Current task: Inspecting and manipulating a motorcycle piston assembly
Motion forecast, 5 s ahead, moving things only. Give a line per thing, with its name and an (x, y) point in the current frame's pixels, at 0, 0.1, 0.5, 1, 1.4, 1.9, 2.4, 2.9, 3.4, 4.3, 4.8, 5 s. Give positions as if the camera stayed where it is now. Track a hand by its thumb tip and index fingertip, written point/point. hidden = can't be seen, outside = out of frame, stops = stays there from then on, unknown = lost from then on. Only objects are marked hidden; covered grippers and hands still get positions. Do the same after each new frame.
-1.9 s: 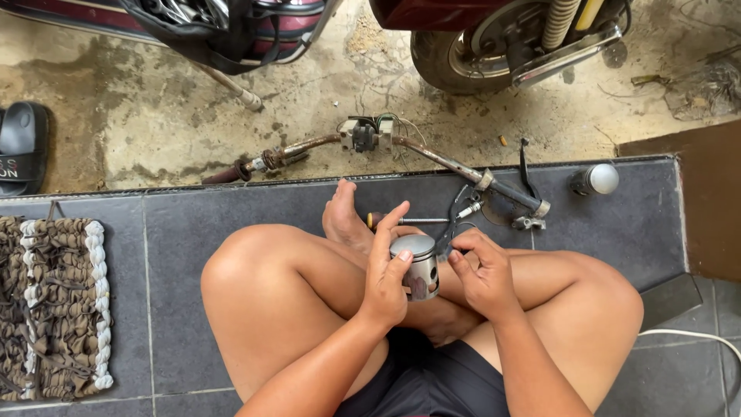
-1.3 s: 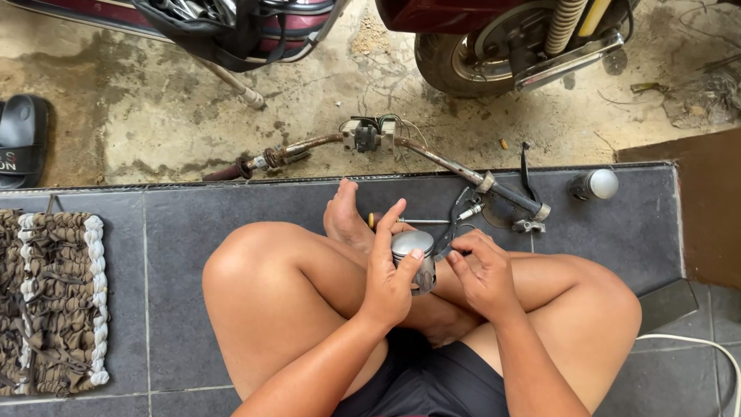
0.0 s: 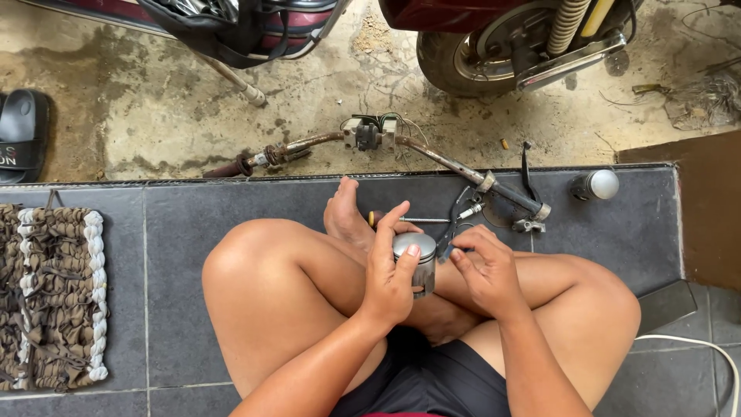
silver metal piston: (415, 264) (415, 264) (417, 269) (423, 275) (424, 272) (429, 277) (425, 272) (428, 269) (429, 263) (425, 271) stops
small blue-handled brush: (449, 251) (444, 265) (458, 248) (460, 256) (459, 274) (462, 275) (456, 271) (457, 267) (461, 264) stops
left hand: (412, 246)/(405, 205) (412, 248)/(407, 206) (427, 255)/(407, 204) (430, 263)/(424, 221) (436, 261)/(434, 221) (429, 258)/(444, 241) (427, 262)/(435, 222) (430, 260)/(437, 215) (433, 262)/(438, 213) (416, 250)/(429, 214) (424, 255)/(432, 220) (421, 255)/(434, 221)
right hand: (454, 247)/(449, 250) (447, 258)/(445, 261) (464, 244)/(458, 245) (464, 248)/(455, 253) (462, 266)/(457, 270) (465, 260)/(459, 270) (459, 262)/(458, 265) (461, 258)/(462, 260) (463, 255)/(462, 257) (467, 255)/(457, 258) (468, 259)/(456, 266) (466, 252)/(457, 264)

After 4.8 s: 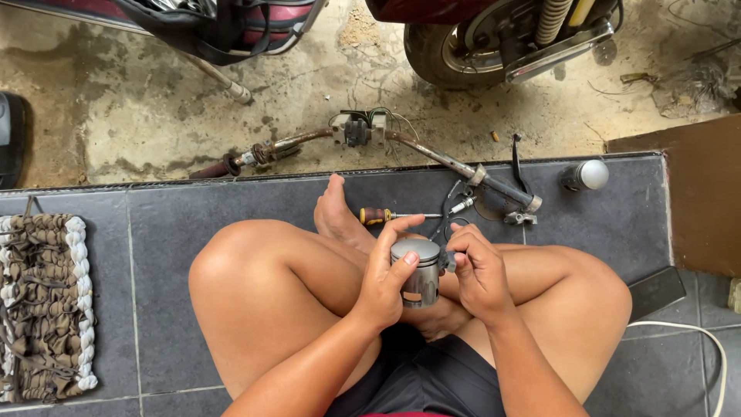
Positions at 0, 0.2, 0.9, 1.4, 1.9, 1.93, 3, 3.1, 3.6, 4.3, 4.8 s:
left hand: (414, 253)/(422, 217) (411, 253)/(424, 218) (408, 257)/(417, 202) (409, 257)/(417, 205) (411, 260)/(424, 211) (412, 261)/(423, 211) (414, 252)/(426, 214) (413, 250)/(421, 215) (423, 254)/(423, 218) stops
right hand: (459, 256)/(448, 262) (457, 249)/(448, 260) (459, 262)/(450, 258) (452, 271)/(449, 267) (458, 262)/(454, 264) (457, 262)/(454, 264) (453, 254)/(448, 254) (454, 246)/(451, 248) (450, 247)/(450, 253) (450, 258)/(464, 264) (446, 259)/(457, 264)

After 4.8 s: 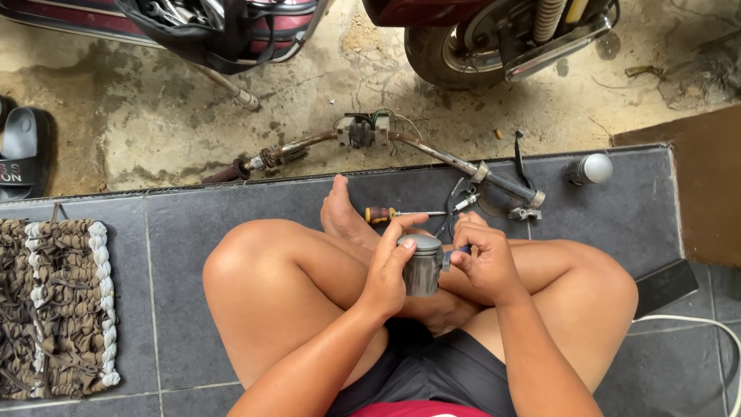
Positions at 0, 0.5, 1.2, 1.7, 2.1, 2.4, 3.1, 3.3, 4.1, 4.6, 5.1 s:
small blue-handled brush: (453, 256) (449, 256) (458, 247) (454, 246) (452, 266) (437, 282) (440, 278) (440, 275) (452, 253) (451, 272) (442, 277)
left hand: (410, 239)/(427, 216) (412, 240)/(422, 216) (433, 252)/(423, 213) (434, 256)/(425, 217) (422, 246)/(426, 213) (405, 240)/(422, 214) (402, 239)/(415, 210) (400, 238)/(414, 208) (406, 238)/(415, 207) (416, 236)/(416, 204) (412, 238)/(415, 204)
right hand: (448, 254)/(461, 259) (443, 254)/(460, 256) (456, 244)/(474, 251) (454, 240)/(468, 252) (448, 266)/(462, 271) (432, 282)/(458, 281) (432, 285)/(460, 280) (432, 282)/(461, 278) (445, 255)/(463, 264) (445, 269)/(467, 276) (434, 278)/(462, 278)

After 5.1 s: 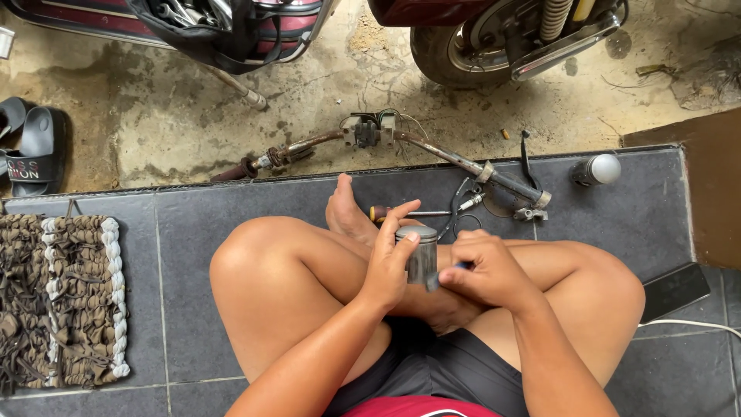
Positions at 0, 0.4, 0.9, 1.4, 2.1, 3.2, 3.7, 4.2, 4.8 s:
small blue-handled brush: (443, 275) (445, 258) (442, 278) (444, 281) (453, 259) (442, 282) (448, 259) (439, 271) (446, 259)
left hand: (413, 236)/(416, 202) (434, 243)/(422, 206) (421, 233)/(416, 200) (435, 241)/(429, 217) (420, 235)/(422, 211) (411, 239)/(413, 207) (409, 237)/(405, 202) (427, 246)/(417, 202) (428, 246)/(422, 210)
right hand: (435, 275)/(464, 276) (439, 257)/(466, 263) (433, 282)/(462, 278) (436, 283)/(465, 281) (454, 244)/(465, 266) (442, 263)/(459, 280) (454, 242)/(466, 262) (442, 251)/(455, 269) (448, 245)/(461, 260)

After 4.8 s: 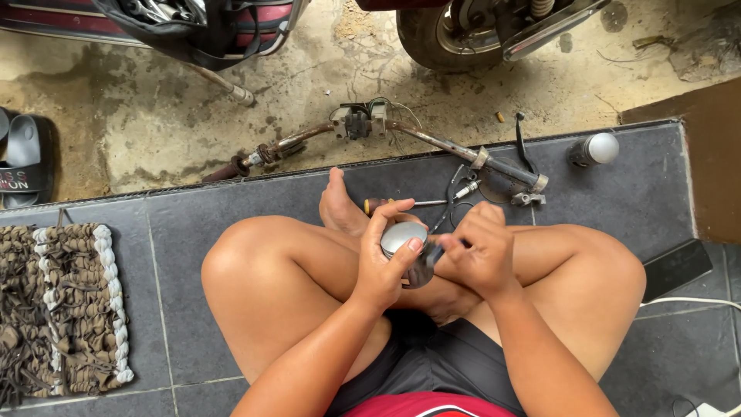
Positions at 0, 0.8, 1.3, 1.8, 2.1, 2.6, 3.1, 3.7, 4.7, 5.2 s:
small blue-handled brush: (438, 251) (426, 265) (422, 263) (427, 267) (424, 276) (436, 272) (440, 265) (438, 275) (432, 268) (431, 263)
left hand: (418, 240)/(411, 202) (416, 228)/(416, 204) (406, 227)/(409, 204) (410, 230)/(411, 205) (402, 229)/(418, 208) (393, 232)/(417, 210) (387, 224)/(415, 212) (390, 225)/(419, 210) (400, 224)/(386, 193) (409, 228)/(399, 196)
right hand: (439, 238)/(454, 252) (424, 250)/(445, 260) (422, 246)/(439, 258) (424, 253)/(440, 263) (420, 261)/(436, 271) (433, 254)/(448, 269) (442, 249)/(448, 264) (434, 259)/(447, 270) (431, 252)/(451, 262) (430, 247)/(449, 257)

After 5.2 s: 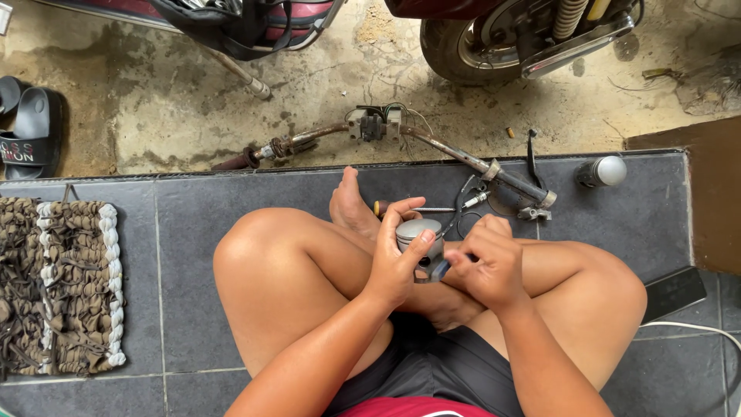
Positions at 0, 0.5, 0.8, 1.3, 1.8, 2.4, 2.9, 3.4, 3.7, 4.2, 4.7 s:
small blue-handled brush: (443, 268) (446, 253) (439, 261) (454, 247) (442, 266) (451, 255) (449, 263) (444, 268) (453, 259) (452, 263) (457, 256)
left hand: (427, 231)/(417, 199) (426, 232)/(417, 200) (428, 231)/(417, 201) (428, 232)/(419, 199) (431, 233)/(419, 195) (438, 240)/(427, 206) (424, 229)/(426, 201) (409, 228)/(421, 202) (412, 230)/(427, 207) (414, 231)/(432, 212) (409, 232)/(423, 209)
right hand: (445, 251)/(461, 263) (450, 237)/(465, 253) (444, 241)/(458, 257) (459, 233)/(470, 252) (445, 245)/(458, 261) (457, 237)/(467, 256) (452, 243)/(462, 261) (446, 249)/(460, 265) (457, 241)/(461, 258) (456, 245)/(463, 261) (465, 254)/(458, 248)

